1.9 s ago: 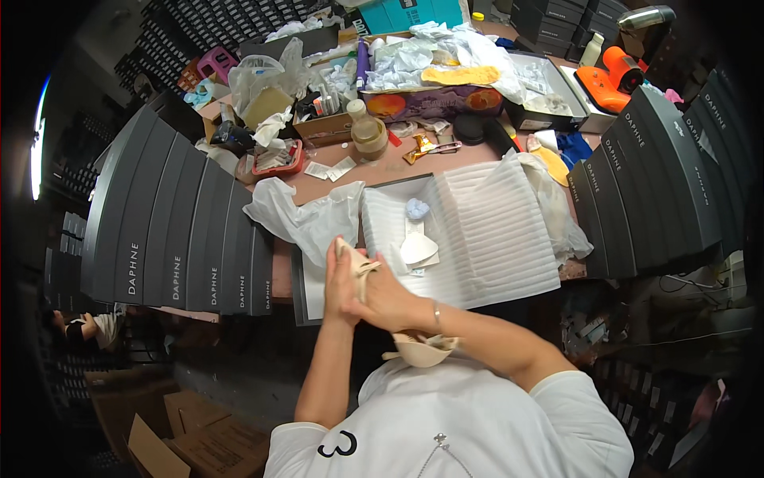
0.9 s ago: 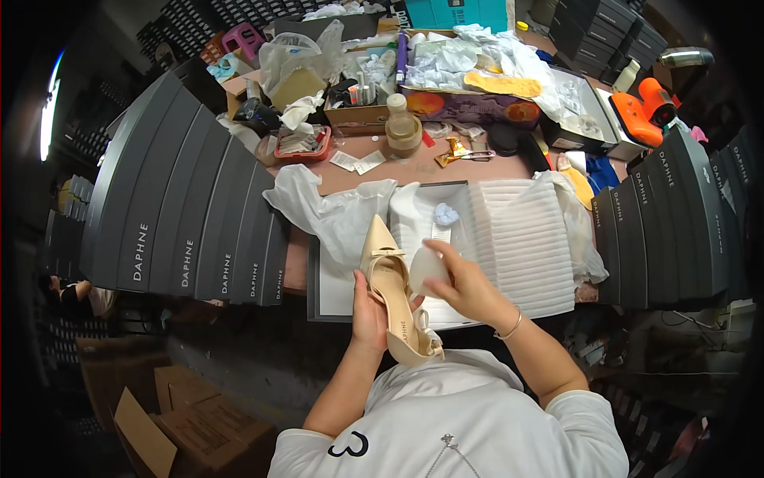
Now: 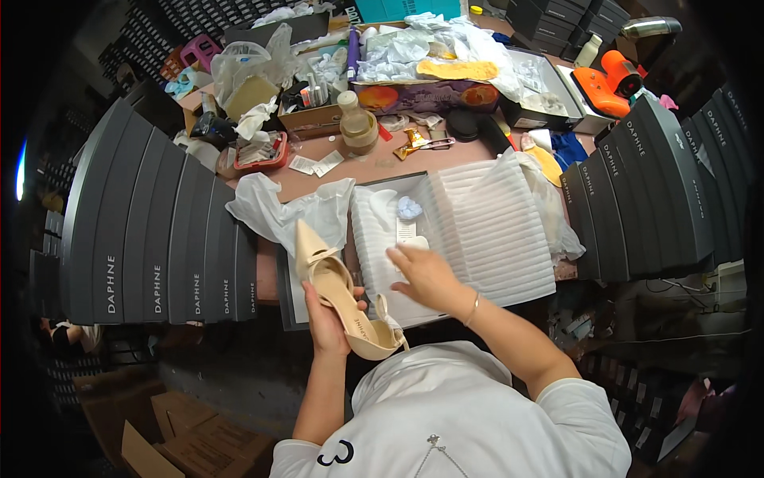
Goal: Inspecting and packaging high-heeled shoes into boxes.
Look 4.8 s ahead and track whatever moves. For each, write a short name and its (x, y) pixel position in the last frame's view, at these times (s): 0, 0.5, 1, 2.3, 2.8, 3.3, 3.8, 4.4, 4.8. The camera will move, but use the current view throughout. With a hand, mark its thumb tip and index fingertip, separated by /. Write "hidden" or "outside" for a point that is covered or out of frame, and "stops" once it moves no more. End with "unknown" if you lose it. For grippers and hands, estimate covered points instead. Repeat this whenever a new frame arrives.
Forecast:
cream high-heeled shoe: (339, 296) (369, 300) (349, 301) (365, 312) (343, 298) (363, 296) (369, 311) (299, 263) (299, 263)
white translucent shoe bag: (549, 209) (549, 209) (549, 209) (549, 209) (549, 209) (549, 209) (549, 209) (540, 207) (537, 182)
pale blue paper wad: (408, 208) (408, 208) (408, 208) (408, 208) (385, 241) (353, 285) (355, 286) hidden hidden
white card toe insert: (414, 245) (365, 290) (347, 297) hidden hidden hidden hidden hidden hidden
translucent plastic toe insert: (388, 231) (386, 212) (386, 212) hidden (333, 275) hidden hidden hidden hidden
left hand: (308, 285)/(348, 273) (328, 280)/(367, 267) (338, 287)/(348, 277) (346, 287)/(371, 286) (325, 281)/(358, 278) (329, 276)/(361, 265) (344, 293)/(383, 294) (449, 267)/(453, 234) (480, 221)/(475, 200)
right hand: (395, 283)/(390, 263) (389, 292)/(368, 275) (376, 317)/(358, 297) (378, 274)/(343, 244) (404, 231)/(403, 221) (364, 295)/(349, 278) (358, 291)/(348, 237) (543, 215)/(556, 188) (538, 209)/(548, 175)

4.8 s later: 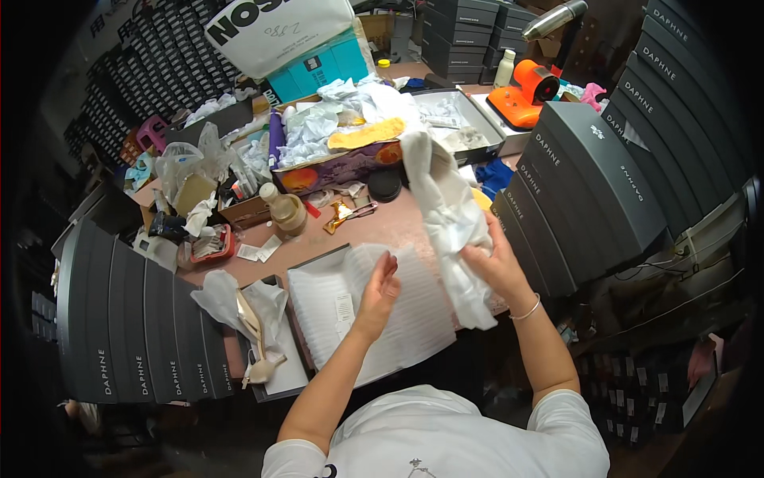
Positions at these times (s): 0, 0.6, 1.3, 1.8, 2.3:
cream high-heeled shoe: (448, 221) (293, 325) (317, 311) (351, 319) (430, 222)
white translucent shoe bag: (451, 229) (300, 334) (335, 313) (349, 317) (318, 294)
left hand: (400, 281)/(398, 260) (291, 322)/(300, 307) (262, 278)/(277, 270) (247, 293)/(280, 281) (262, 346)/(283, 339)
right hand: (456, 255)/(464, 218) (347, 318)/(341, 303) (394, 324)/(376, 300) (414, 313)/(398, 285) (439, 253)/(441, 249)

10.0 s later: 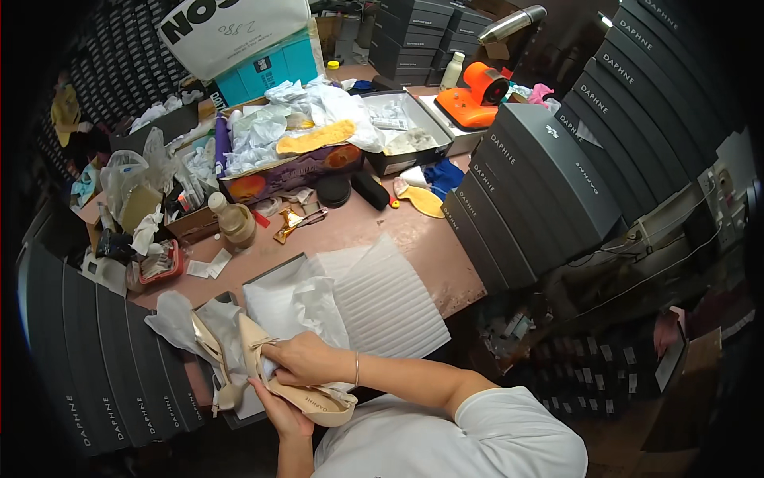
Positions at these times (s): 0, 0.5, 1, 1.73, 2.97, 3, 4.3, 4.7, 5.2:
cream high-heeled shoe: (286, 376) (261, 366) (290, 367) (266, 382) (283, 410) (279, 410) (296, 396) (269, 384) (291, 384)
translucent plastic toe insert: hidden hidden hidden hidden hidden hidden hidden (275, 308) (273, 334)
left hand: (245, 381)/(270, 355) (221, 360)/(253, 343) (249, 363)/(276, 342) (229, 388)/(255, 363) (225, 381)/(226, 359) (226, 380)/(229, 359) (257, 406)/(274, 382) (236, 388)/(266, 365) (267, 385)/(277, 363)
right hand: (283, 372)/(275, 355) (307, 346)/(298, 332) (287, 363)/(274, 353) (288, 379)/(279, 366) (272, 434)/(251, 406) (281, 433)/(262, 413) (266, 400)/(266, 396) (288, 302)/(283, 298) (295, 377)/(279, 370)

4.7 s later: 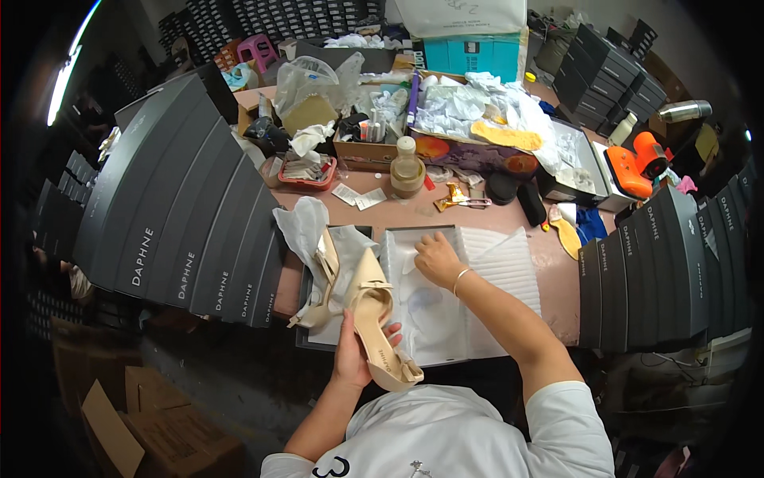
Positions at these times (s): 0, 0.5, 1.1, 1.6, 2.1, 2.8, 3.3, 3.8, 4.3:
cream high-heeled shoe: (322, 277) (322, 277) (322, 277) (322, 277) (322, 277) (329, 277) (344, 269) (381, 301) (379, 335)
cream high-heeled shoe: (375, 323) (398, 332) (385, 326) (367, 326) (388, 322) (413, 302) (412, 296) (434, 299) (428, 330)
pale blue paper wad: (420, 301) (420, 301) (420, 301) (401, 306) (382, 310) (401, 291) (413, 280) hidden hidden
translucent plastic toe insert: (409, 262) (400, 282) (385, 312) (361, 305) hidden hidden hidden hidden hidden
left hand: (341, 310)/(378, 305) (375, 322)/(391, 308) (359, 316)/(389, 312) (346, 316)/(377, 319) (378, 318)/(388, 308) (332, 324)/(327, 304) (344, 289)/(353, 273) (384, 338)/(392, 329) (370, 306)/(394, 309)
right hand: (424, 262)/(421, 257) (399, 329)/(389, 315) (409, 317)/(407, 306) (420, 295)/(408, 273) (394, 326)/(394, 304) (423, 287)/(409, 265) (422, 318)/(410, 308) (435, 337)/(428, 328) (432, 307)/(413, 313)

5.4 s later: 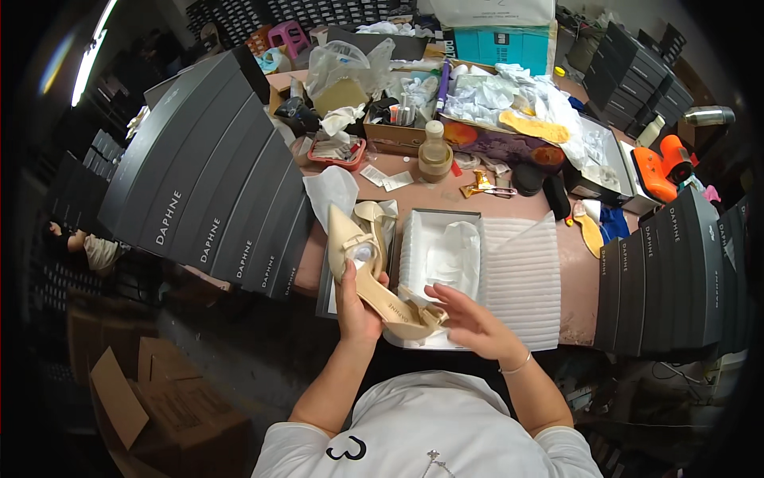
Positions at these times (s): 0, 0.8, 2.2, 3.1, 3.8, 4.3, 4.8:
cream high-heeled shoe: (380, 287) (389, 310) (512, 271) (478, 309) (472, 254) (319, 196) (447, 264)
white translucent shoe bag: (451, 261) (451, 261) (493, 206) (472, 267) (482, 277) (358, 214) (437, 275)
left hand: (349, 263)/(367, 257) (330, 269)/(349, 263) (415, 154)/(425, 144) (437, 265)/(441, 248) (472, 401)/(492, 392) (344, 259)/(335, 240) (396, 347)/(405, 354)
right hand: (433, 338)/(427, 293) (455, 312)/(440, 314) (502, 351)/(509, 322) (529, 342)/(492, 326) (474, 283)/(461, 251) (483, 308)/(450, 293) (437, 302)/(439, 283)

